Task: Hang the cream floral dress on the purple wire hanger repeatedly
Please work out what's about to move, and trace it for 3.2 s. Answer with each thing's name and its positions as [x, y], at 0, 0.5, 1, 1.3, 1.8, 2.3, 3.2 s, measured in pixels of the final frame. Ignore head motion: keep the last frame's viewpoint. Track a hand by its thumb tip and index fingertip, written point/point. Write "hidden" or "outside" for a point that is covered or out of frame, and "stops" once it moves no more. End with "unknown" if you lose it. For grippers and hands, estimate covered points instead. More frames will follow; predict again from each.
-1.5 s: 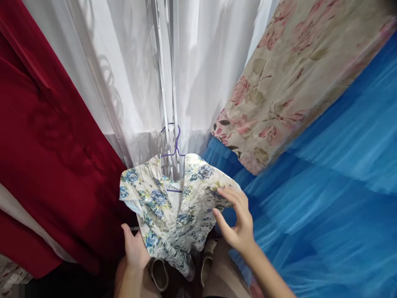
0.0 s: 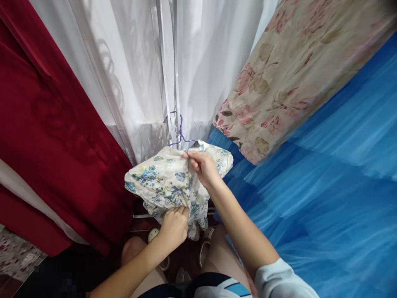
cream floral dress: [177, 186] [183, 192] [191, 179] [201, 192] [203, 218] [180, 223] [173, 188]
left hand: [184, 221]/[189, 220] [181, 153]/[183, 155] [142, 169]/[144, 172] [180, 179]/[182, 183] [198, 191]/[207, 198] [144, 196]/[146, 198] [147, 152]/[155, 157]
right hand: [189, 154]/[186, 160] [187, 160]/[185, 168] [192, 183]/[191, 191] [214, 193]/[214, 201] [204, 198]/[201, 206] [203, 198]/[202, 200] [202, 177]/[191, 169]

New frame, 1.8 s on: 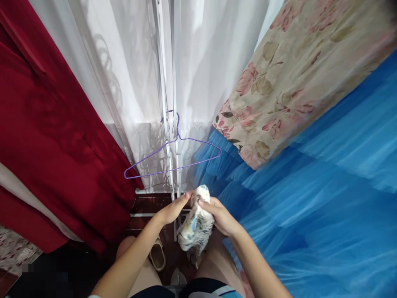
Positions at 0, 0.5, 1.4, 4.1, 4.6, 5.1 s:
cream floral dress: [196, 225] [172, 228] [168, 192] hidden [159, 200] [160, 199]
left hand: [192, 196]/[202, 204] [138, 198]/[140, 200] [141, 154]/[150, 159] unknown
right hand: [198, 204]/[195, 212] [197, 204]/[196, 206] [198, 181]/[187, 172] [186, 231]/[179, 227] [169, 213]/[170, 226] [166, 211]/[169, 221]

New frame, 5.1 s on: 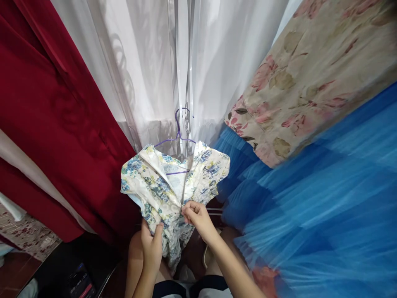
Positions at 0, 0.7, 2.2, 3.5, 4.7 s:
cream floral dress: [174, 195] [179, 189] [201, 235] [184, 188] [188, 188]
left hand: [158, 223]/[152, 211] [171, 221]/[178, 219] [209, 201]/[215, 202] [142, 156]/[145, 153] [157, 148]/[158, 148]
right hand: [181, 206]/[184, 217] [183, 145]/[182, 151] [203, 222]/[201, 231] [204, 157]/[202, 163] [228, 153]/[215, 158]

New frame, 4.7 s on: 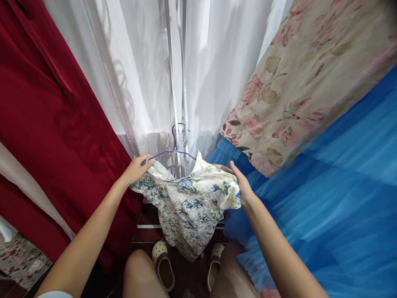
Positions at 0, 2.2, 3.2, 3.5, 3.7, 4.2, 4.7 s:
cream floral dress: [186, 201] [181, 212] [185, 224] [192, 212] [190, 208] [184, 213] [185, 218]
purple wire hanger: [175, 159] [189, 167] stops
left hand: [155, 161]/[156, 161] [180, 247]/[176, 231] [159, 261]/[143, 248] [191, 256]/[187, 244] [194, 254]/[195, 265] [194, 271]/[203, 273] [182, 200]/[182, 183]
right hand: [224, 165]/[211, 169] [195, 234]/[198, 248] [207, 255]/[214, 271] [193, 258]/[199, 272] [198, 251]/[203, 268] [198, 183]/[198, 192] [200, 178]/[201, 186]

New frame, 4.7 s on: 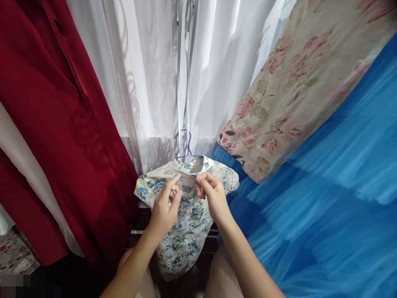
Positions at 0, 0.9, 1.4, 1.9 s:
cream floral dress: [184, 211] [194, 210] [208, 219] [192, 250]
left hand: [182, 197]/[182, 182] [161, 194]/[161, 198] [209, 204]/[211, 210] [159, 246]/[155, 248]
right hand: [198, 177]/[199, 184] [208, 201]/[210, 209] [197, 235]/[193, 223] [208, 219]/[204, 220]

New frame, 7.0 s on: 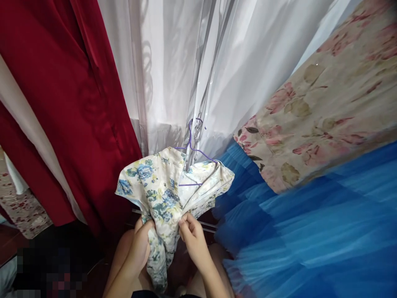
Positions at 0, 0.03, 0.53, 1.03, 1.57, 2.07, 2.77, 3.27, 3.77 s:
cream floral dress: [167, 199] [167, 198] [178, 190] [178, 198] [176, 190] [180, 205] [209, 254] [179, 216] [174, 193]
purple wire hanger: [191, 159] [191, 159] [191, 159] [191, 159] [191, 159] [191, 159] [191, 159] [191, 159] [183, 158]
left hand: [153, 218]/[149, 208] [153, 218]/[149, 208] [179, 225]/[180, 231] [168, 185]/[170, 171] [177, 159]/[177, 161] [143, 176]/[143, 179] [195, 253]/[193, 244] [152, 191]/[149, 190] [137, 139]/[141, 140]
right hand: [179, 219]/[179, 228] [179, 219]/[181, 229] [183, 197]/[182, 209] [183, 164]/[183, 172] [185, 169]/[186, 177] [185, 201]/[188, 207] [225, 203]/[225, 213] [206, 164]/[200, 162] [206, 167]/[200, 164]

